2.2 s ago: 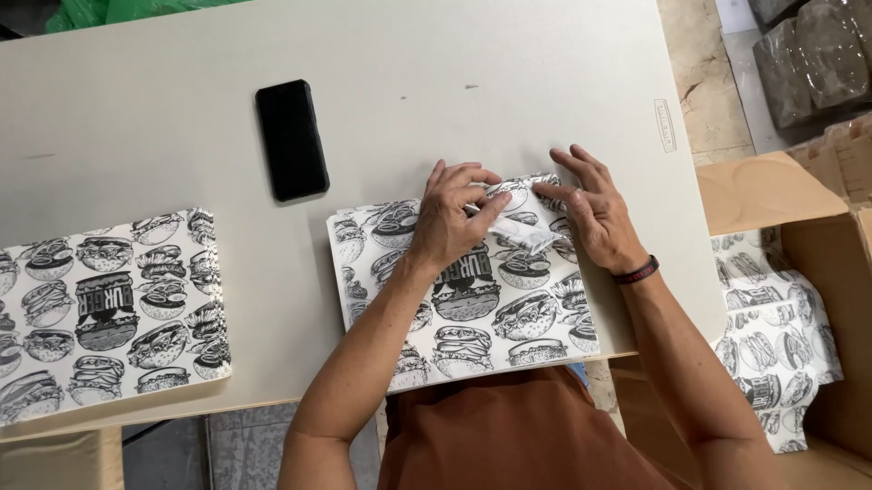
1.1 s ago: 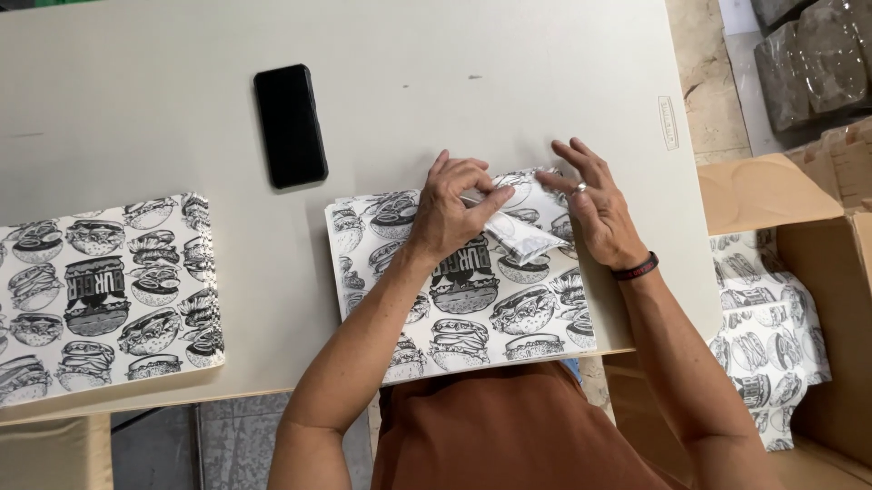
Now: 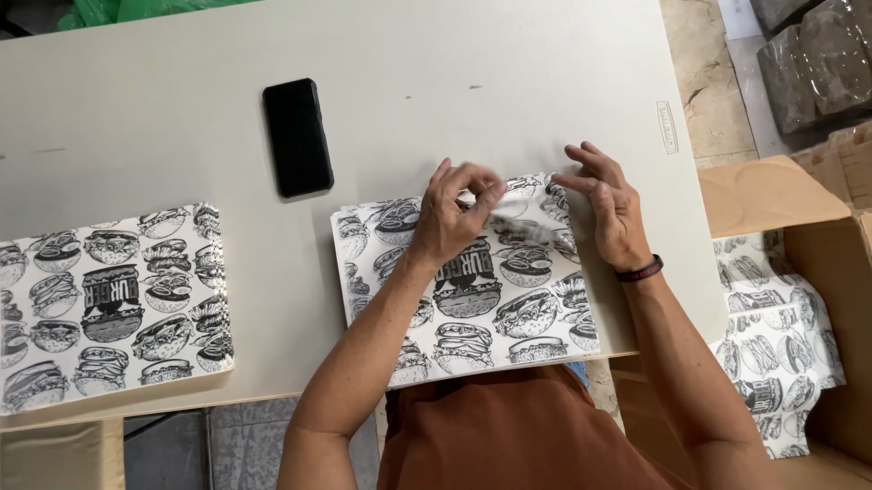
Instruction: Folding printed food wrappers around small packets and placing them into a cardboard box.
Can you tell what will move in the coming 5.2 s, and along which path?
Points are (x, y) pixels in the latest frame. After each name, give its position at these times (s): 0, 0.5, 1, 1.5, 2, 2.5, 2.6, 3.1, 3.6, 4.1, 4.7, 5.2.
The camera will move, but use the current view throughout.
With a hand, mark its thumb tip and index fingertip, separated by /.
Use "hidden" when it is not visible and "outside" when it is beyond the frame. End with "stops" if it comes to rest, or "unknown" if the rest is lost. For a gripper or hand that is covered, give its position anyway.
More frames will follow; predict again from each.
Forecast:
left hand: (504, 187)/(498, 189) (513, 196)/(491, 215) (509, 192)/(491, 216) (515, 209)/(514, 187) (496, 199)/(502, 206) (508, 196)/(497, 214) (509, 199)/(496, 215) (509, 199)/(501, 186) (511, 197)/(492, 214) (510, 199)/(491, 208) (509, 196)/(493, 214) (503, 188)/(496, 199)
right hand: (603, 184)/(552, 175) (573, 193)/(535, 189) (585, 186)/(545, 185) (594, 193)/(549, 170) (589, 184)/(552, 180) (575, 185)/(544, 185) (575, 188)/(541, 187) (603, 187)/(555, 172) (577, 188)/(541, 185) (600, 186)/(554, 170) (576, 191)/(538, 186) (599, 189)/(553, 178)

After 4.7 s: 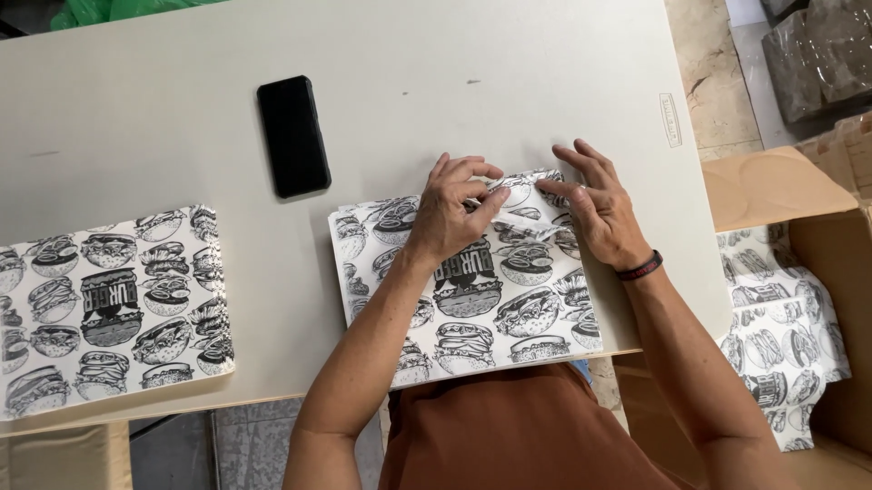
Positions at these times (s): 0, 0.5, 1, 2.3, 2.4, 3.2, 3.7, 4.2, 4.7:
right hand: (576, 188)/(537, 183) (600, 186)/(552, 175) (573, 193)/(535, 187) (577, 202)/(538, 179) (600, 193)/(557, 159) (573, 196)/(535, 188) (591, 186)/(547, 182) (571, 199)/(534, 184) (590, 184)/(547, 182)

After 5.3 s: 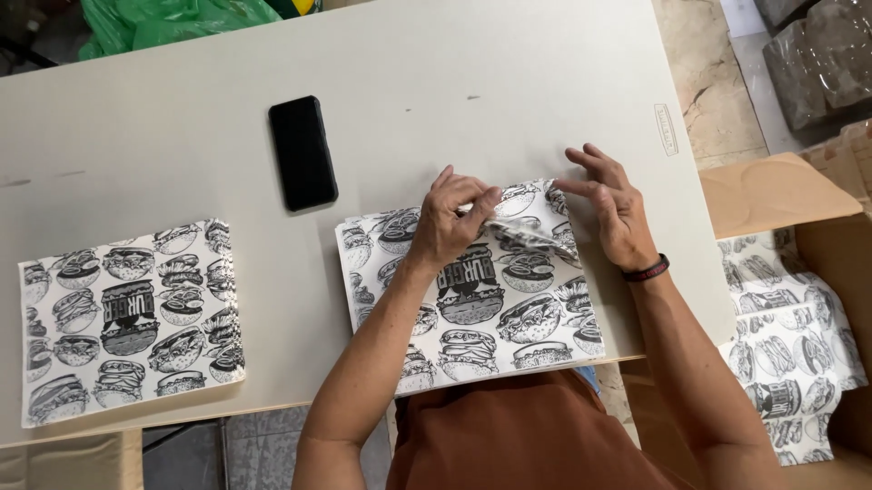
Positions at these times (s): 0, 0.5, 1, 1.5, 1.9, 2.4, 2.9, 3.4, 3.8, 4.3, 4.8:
left hand: (502, 195)/(491, 215) (508, 207)/(489, 219) (502, 193)/(495, 220) (514, 209)/(494, 224) (512, 215)/(499, 218) (524, 225)/(517, 207) (504, 217)/(518, 184) (505, 220)/(524, 206) (478, 184)/(497, 229) (513, 215)/(506, 210) (515, 203)/(499, 222)
right hand: (598, 188)/(553, 184) (571, 195)/(537, 196) (577, 202)/(544, 175) (595, 188)/(557, 164) (573, 195)/(551, 183) (572, 189)/(551, 190) (569, 198)/(554, 180) (546, 245)/(533, 234) (571, 205)/(548, 188) (587, 194)/(560, 168) (570, 201)/(545, 191)

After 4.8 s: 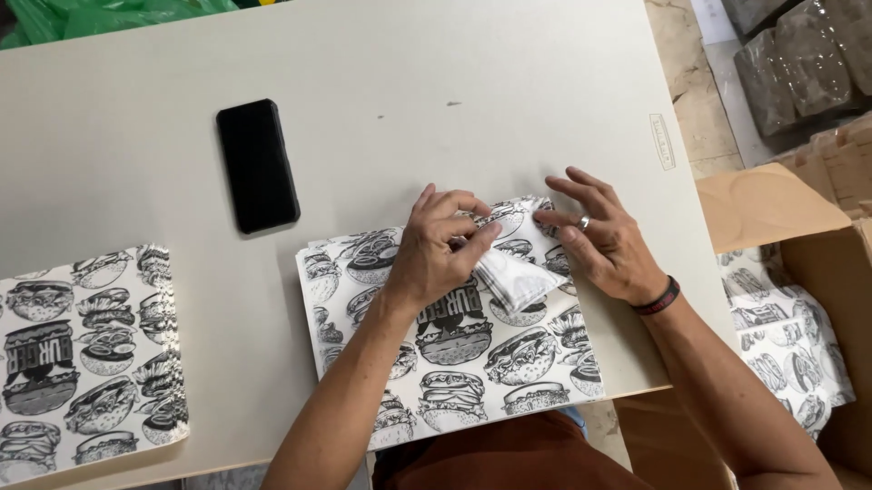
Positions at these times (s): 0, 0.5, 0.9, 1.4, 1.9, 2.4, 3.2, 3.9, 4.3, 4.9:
left hand: (502, 230)/(483, 250) (488, 226)/(482, 205) (501, 229)/(478, 249) (493, 239)/(491, 227) (506, 250)/(501, 227) (508, 255)/(501, 253) (507, 251)/(503, 249) (480, 215)/(490, 238) (504, 231)/(481, 254) (501, 239)/(493, 218)
right hand: (565, 229)/(534, 215) (586, 220)/(547, 201) (564, 227)/(531, 214) (554, 232)/(552, 222) (542, 232)/(554, 240) (553, 226)/(549, 230) (566, 232)/(547, 235) (587, 240)/(546, 227) (567, 225)/(535, 207) (568, 251)/(557, 206)

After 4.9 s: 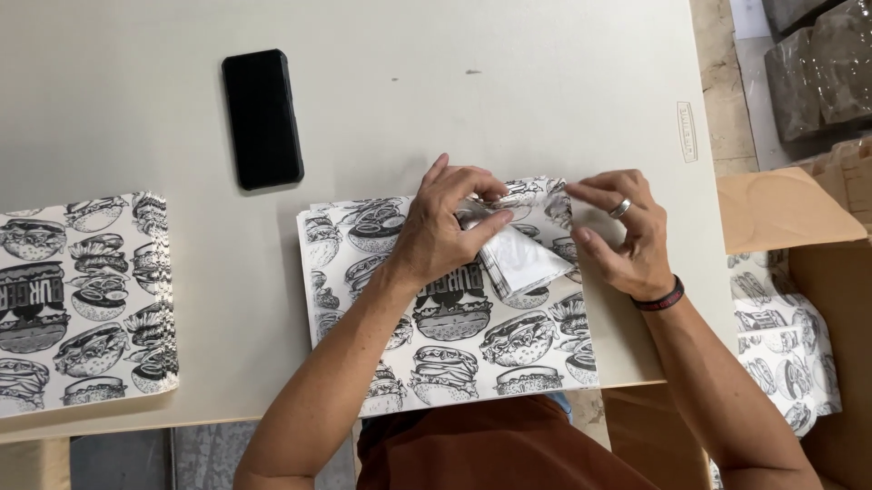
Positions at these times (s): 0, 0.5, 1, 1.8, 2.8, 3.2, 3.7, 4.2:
left hand: (509, 219)/(504, 196) (505, 195)/(493, 228) (506, 200)/(496, 198) (510, 205)/(485, 220) (507, 202)/(497, 201) (510, 199)/(488, 223) (502, 194)/(490, 214) (511, 205)/(487, 219)
right hand: (577, 237)/(571, 190) (582, 210)/(550, 192) (606, 208)/(564, 177) (590, 218)/(552, 181) (601, 204)/(558, 191) (580, 208)/(544, 196) (601, 200)/(554, 189) (578, 216)/(539, 195)

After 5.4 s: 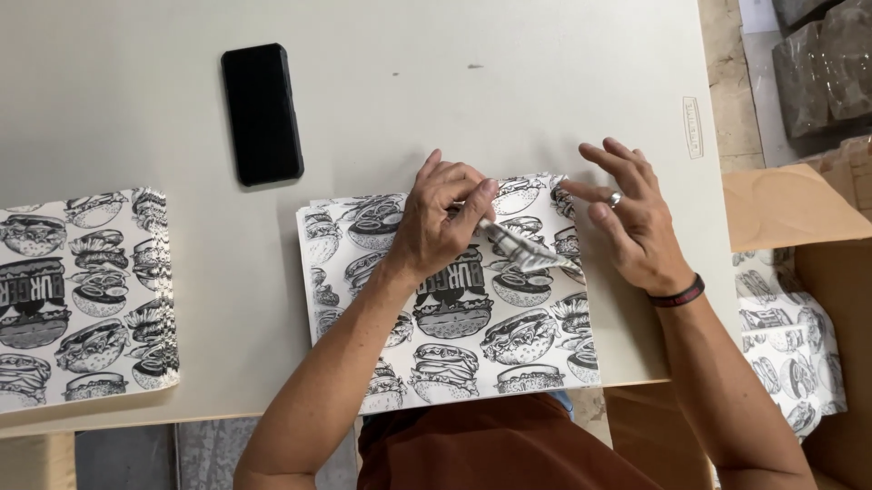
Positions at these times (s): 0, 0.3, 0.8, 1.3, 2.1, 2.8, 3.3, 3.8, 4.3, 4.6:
left hand: (495, 187)/(490, 221) (510, 197)/(488, 223) (513, 213)/(504, 179) (500, 191)/(484, 225) (504, 193)/(499, 216) (515, 211)/(503, 202) (519, 203)/(493, 223) (515, 216)/(501, 181) (517, 205)/(490, 222) (515, 210)/(500, 208)
right hand: (594, 203)/(562, 185) (571, 216)/(541, 190) (619, 204)/(575, 165) (593, 207)/(553, 187) (598, 207)/(555, 181) (580, 218)/(539, 186) (589, 202)/(552, 188) (612, 197)/(566, 175) (590, 200)/(550, 191) (580, 213)/(548, 188)

